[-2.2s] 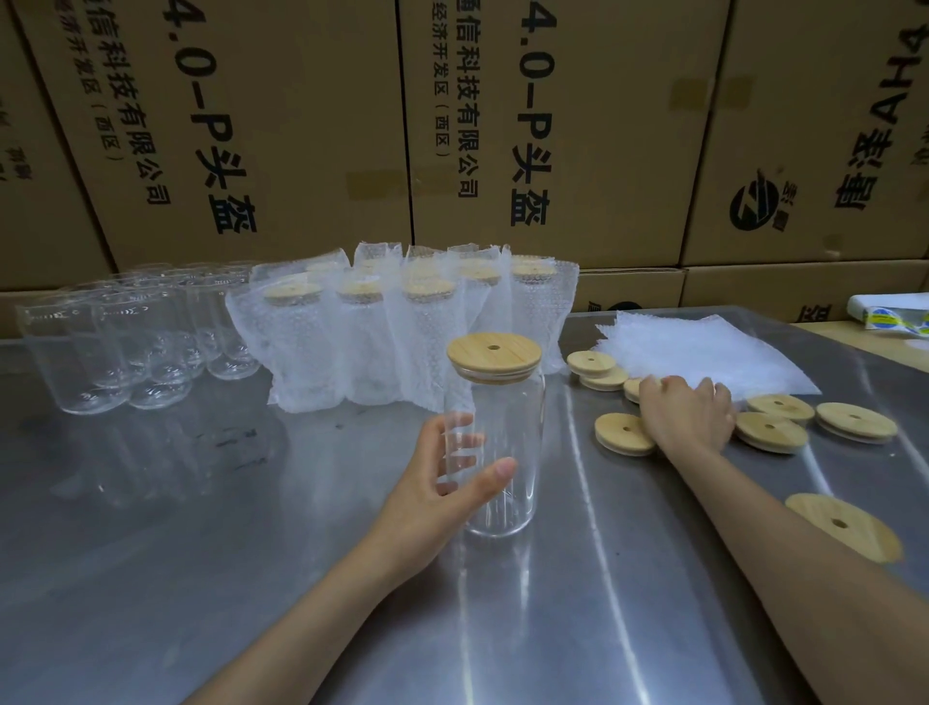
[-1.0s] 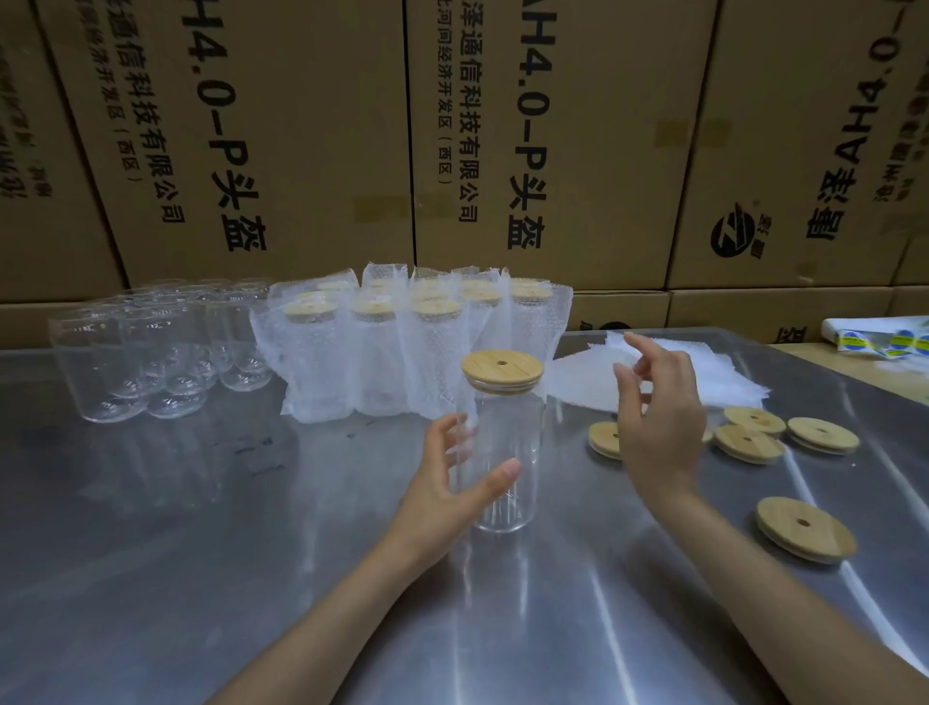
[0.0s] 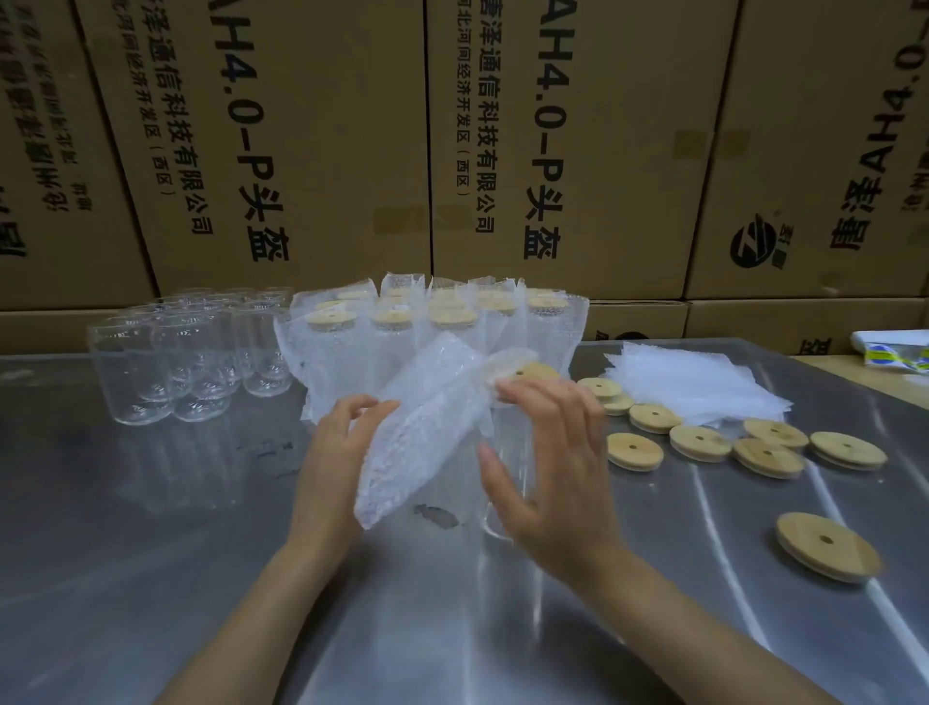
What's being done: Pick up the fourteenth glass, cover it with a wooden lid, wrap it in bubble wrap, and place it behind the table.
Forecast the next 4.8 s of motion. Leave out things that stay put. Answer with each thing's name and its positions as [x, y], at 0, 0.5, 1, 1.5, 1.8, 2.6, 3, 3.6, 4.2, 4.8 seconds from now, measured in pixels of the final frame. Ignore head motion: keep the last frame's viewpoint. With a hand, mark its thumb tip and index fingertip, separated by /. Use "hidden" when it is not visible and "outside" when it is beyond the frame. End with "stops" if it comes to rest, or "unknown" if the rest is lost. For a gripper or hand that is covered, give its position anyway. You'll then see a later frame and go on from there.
clear drinking glass: [515, 458] [557, 442] [617, 424] [603, 434] [600, 434] [569, 435] [559, 437] [509, 449] [516, 442] [497, 463]
round wooden lid: [534, 376] [599, 376] [682, 415] [665, 412] [662, 412] [639, 414] [615, 412] [570, 423] [594, 431] [568, 449]
bubble wrap pouch: [428, 424] [441, 457] [436, 473] [451, 495] [386, 403] [407, 505] [404, 502] [417, 487] [471, 476] [480, 457]
left hand: [411, 437]/[411, 417] [400, 491]/[424, 479] [504, 507]/[499, 473] [389, 477]/[373, 487] [346, 404]/[367, 384] [508, 513]/[460, 521] [460, 476]/[436, 509] [505, 446]/[493, 453] [420, 400]/[432, 410] [450, 402]/[413, 379]
right hand: [478, 443]/[498, 382] [549, 399]/[615, 374] [661, 392]/[660, 423] [648, 397]/[659, 425] [643, 396]/[654, 420] [605, 397]/[636, 418] [586, 400]/[613, 417] [530, 428]/[539, 420] [563, 412]/[560, 414] [527, 423]/[503, 419]

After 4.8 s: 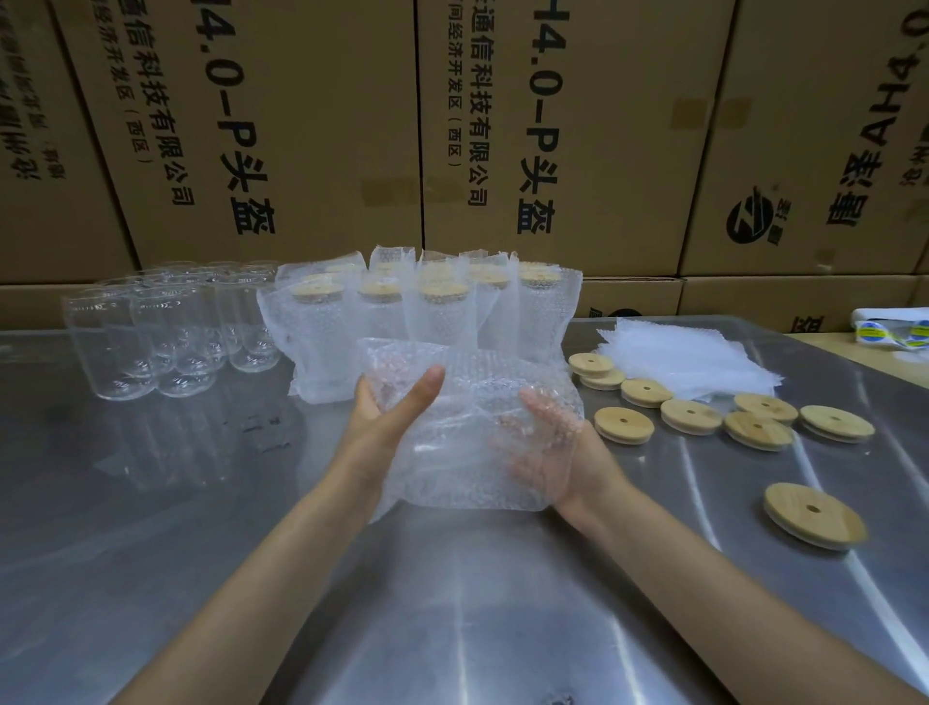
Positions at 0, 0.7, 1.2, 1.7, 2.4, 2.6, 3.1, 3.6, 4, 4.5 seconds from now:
clear drinking glass: [486, 436] [486, 433] [456, 357] [528, 381] [486, 441] [468, 450] [459, 443] [573, 366] [542, 346] [504, 344]
round wooden lid: [559, 422] [560, 414] [500, 303] [591, 338] [483, 345] [466, 353] [453, 358] [607, 320] [551, 293] [503, 291]
bubble wrap pouch: [469, 429] [482, 421] [453, 365] [513, 388] [482, 441] [467, 450] [456, 443] [569, 364] [538, 343] [504, 342]
left hand: [437, 371]/[401, 351] [444, 399]/[439, 387] [397, 362]/[435, 361] [506, 431]/[497, 396] [508, 424]/[506, 385] [503, 417]/[487, 366] [453, 344]/[428, 298] [388, 387]/[391, 381] [433, 386]/[403, 370] [449, 386]/[419, 351]
right hand: [517, 394]/[493, 392] [533, 379]/[501, 381] [517, 391]/[470, 414] [552, 350]/[506, 349] [481, 408]/[472, 366] [495, 408]/[471, 354] [433, 496]/[471, 391] [529, 370]/[606, 355] [498, 351]/[569, 332] [469, 356]/[531, 320]

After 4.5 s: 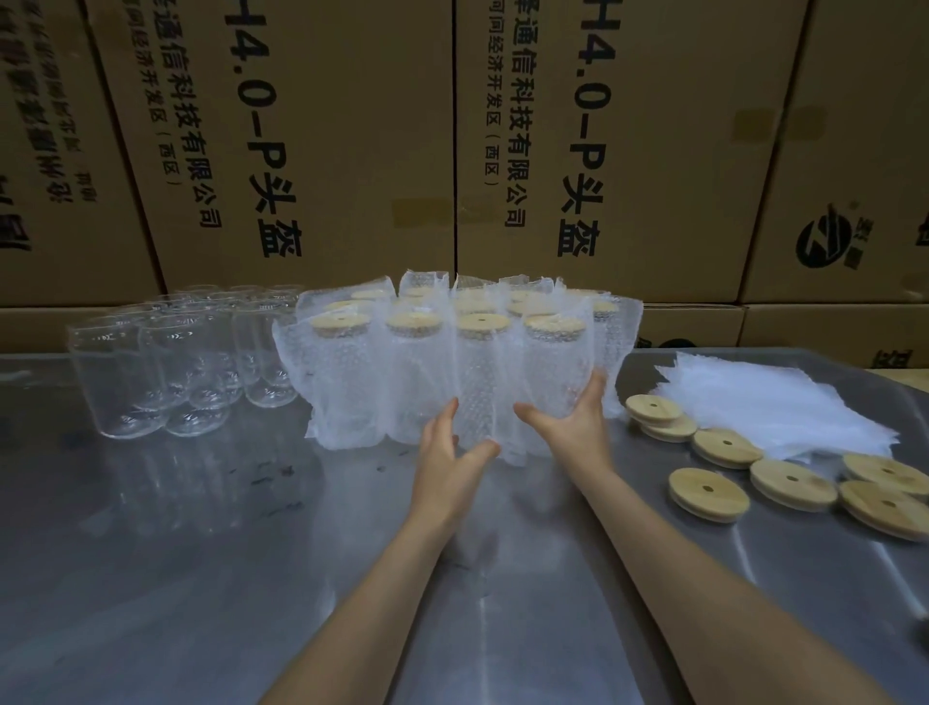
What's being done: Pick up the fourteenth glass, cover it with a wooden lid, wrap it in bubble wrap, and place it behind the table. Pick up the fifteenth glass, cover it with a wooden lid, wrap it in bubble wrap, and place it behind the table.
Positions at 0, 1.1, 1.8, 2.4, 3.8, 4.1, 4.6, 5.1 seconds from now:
clear drinking glass: [186, 378] [186, 378] [168, 374] [229, 454] [586, 513] [600, 522] [610, 531] [614, 525]
round wooden lid: [708, 494] [708, 494] [708, 494] [708, 494] [708, 494] [707, 490] [662, 501] [729, 371]
left hand: [491, 437]/[455, 392] [292, 434]/[276, 387] [192, 382]/[181, 324] [240, 423]/[256, 440] [612, 539]/[558, 474] [625, 551]/[569, 484] [629, 554]/[577, 487] [644, 566]/[582, 493]
right hand: [512, 400]/[584, 358] [371, 583]/[400, 530] [364, 594]/[380, 534] [389, 565]/[423, 494] [633, 506]/[650, 428] [647, 517]/[674, 485] [647, 510]/[665, 484] [715, 369]/[715, 344]

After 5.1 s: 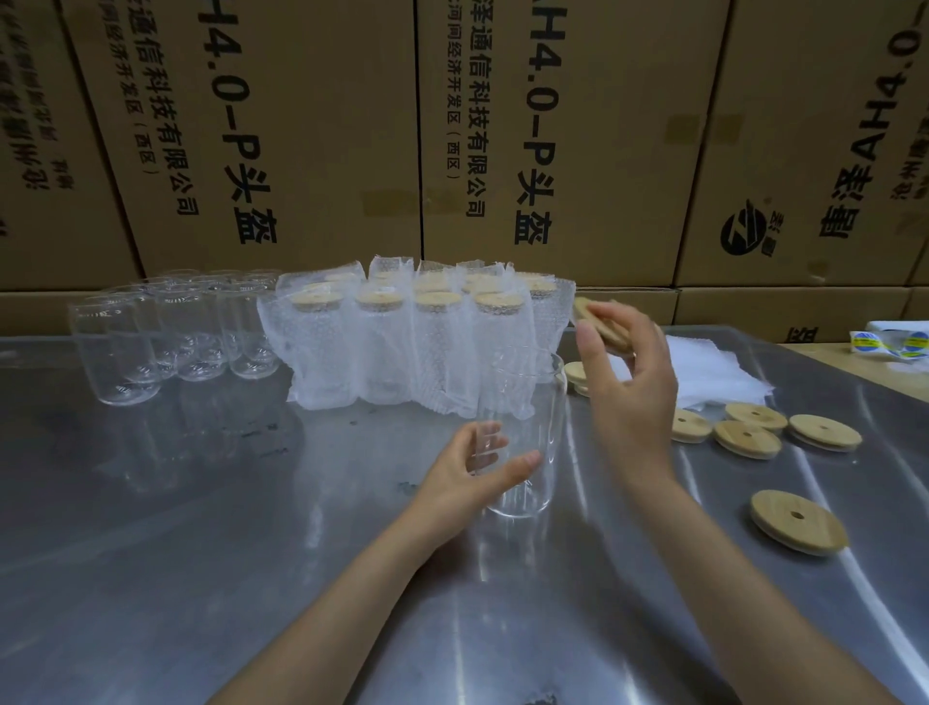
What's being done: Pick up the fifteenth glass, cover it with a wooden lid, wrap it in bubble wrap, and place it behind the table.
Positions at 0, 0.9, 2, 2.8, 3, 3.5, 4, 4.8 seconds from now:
clear drinking glass: [521, 436] [524, 439] [535, 434] [535, 438] [527, 442] [527, 442] [527, 442] [579, 394]
round wooden lid: [604, 326] [523, 361] [538, 360] [537, 356] [534, 357] [532, 361] [531, 366] [648, 355]
bubble wrap pouch: hidden hidden [660, 359] [644, 359] [642, 337] [549, 277] [430, 324] [419, 419]
left hand: [539, 461]/[508, 425] [545, 461]/[510, 429] [548, 463]/[521, 425] [550, 458]/[520, 427] [543, 455]/[507, 406] [520, 381]/[477, 331] [402, 377]/[409, 408] [483, 459]/[472, 431]
right hand: [584, 321]/[587, 304] [512, 384]/[510, 341] [617, 379]/[639, 383] [691, 373]/[674, 375] [692, 354]/[673, 347] [533, 365]/[518, 366] [511, 388]/[522, 339] [626, 339]/[635, 361]

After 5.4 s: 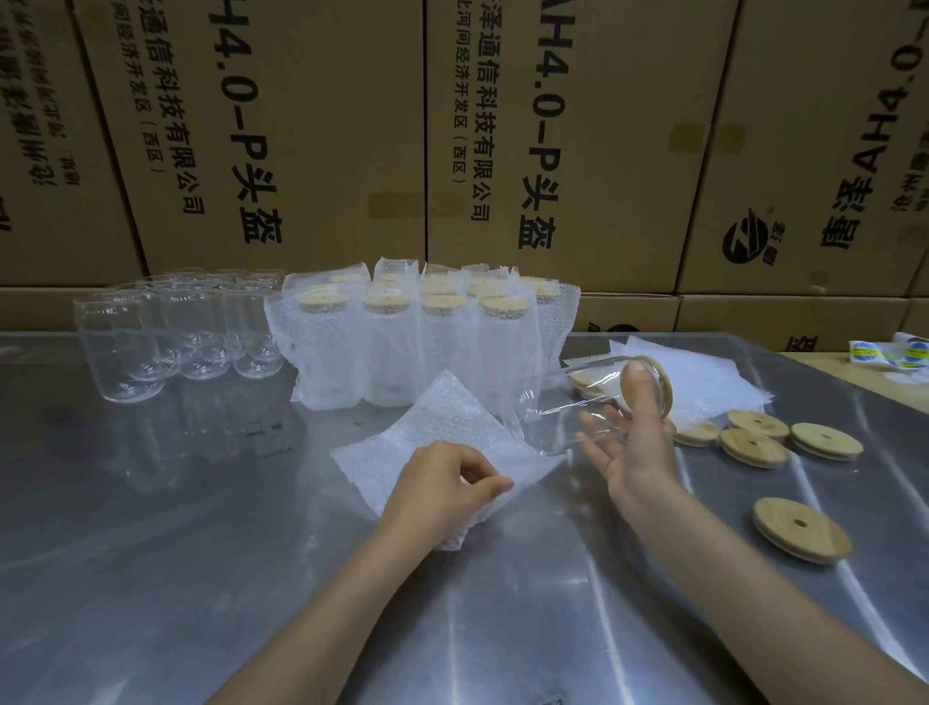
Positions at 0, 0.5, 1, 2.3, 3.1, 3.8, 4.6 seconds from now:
clear drinking glass: [584, 403] [586, 406] [596, 403] [607, 398] [603, 402] [587, 399] [565, 420]
round wooden lid: [647, 387] [651, 387] [659, 388] [663, 387] [661, 388] [641, 383] [594, 372]
bubble wrap pouch: [443, 454] [492, 497] [527, 512] [501, 481] [421, 377] [468, 450] [444, 496]
left hand: [513, 476]/[499, 491] [440, 451]/[419, 458] [423, 476]/[460, 465] [464, 458]/[490, 468] [388, 359]/[398, 335] [466, 475]/[486, 440] [493, 481]/[464, 470]
right hand: [626, 366]/[630, 395] [633, 368]/[634, 395] [643, 367]/[641, 396] [655, 365]/[642, 391] [652, 365]/[635, 389] [642, 359]/[609, 377] [615, 352]/[555, 374]

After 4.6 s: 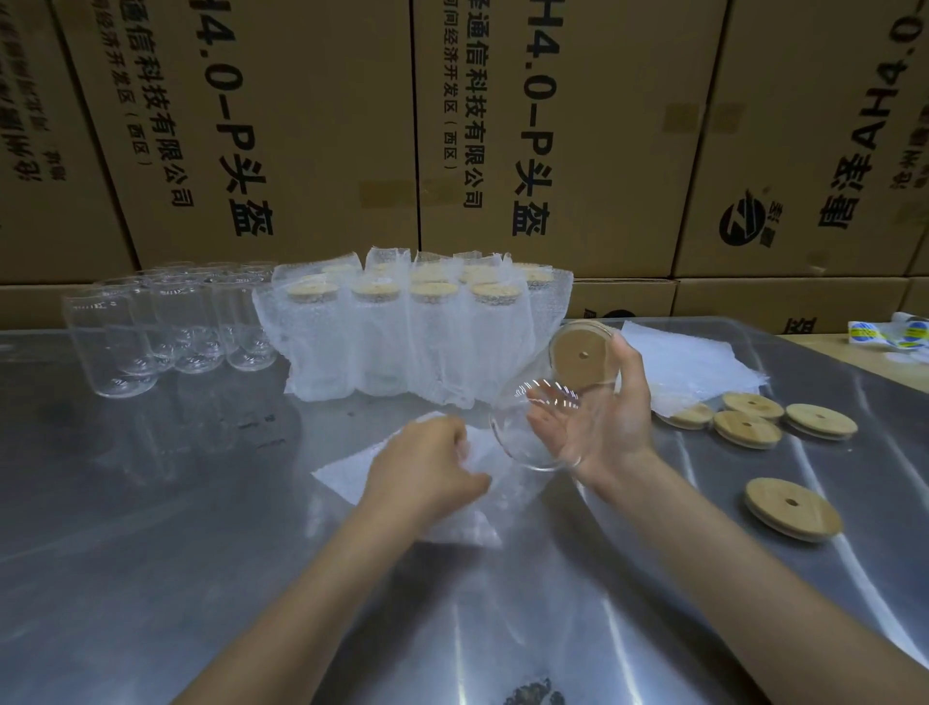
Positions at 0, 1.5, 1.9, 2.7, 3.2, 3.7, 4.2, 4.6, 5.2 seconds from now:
clear drinking glass: [556, 404] [532, 419] [536, 413] [454, 445] [483, 416] [496, 415] [477, 377] [516, 375] [539, 393]
round wooden lid: [585, 356] [595, 382] [608, 388] [578, 401] [559, 409] [572, 407] [531, 336] [582, 350] [593, 333]
bubble wrap pouch: [436, 483] [434, 441] [431, 456] [426, 448] [468, 422] [486, 416] [462, 388] [502, 388] [539, 397]
left hand: [485, 467]/[454, 456] [522, 394]/[530, 371] [496, 435]/[432, 375] [492, 483]/[521, 383] [392, 342]/[364, 362] [468, 396]/[450, 406] [439, 378]/[462, 372] [516, 412]/[467, 386] [547, 467]/[528, 416]
right hand: [604, 335]/[546, 359] [559, 362]/[583, 389] [576, 363]/[579, 382] [506, 403]/[471, 403] [538, 400]/[526, 392] [546, 387]/[518, 371] [611, 352]/[579, 368] [501, 376]/[451, 390] [584, 320]/[553, 317]

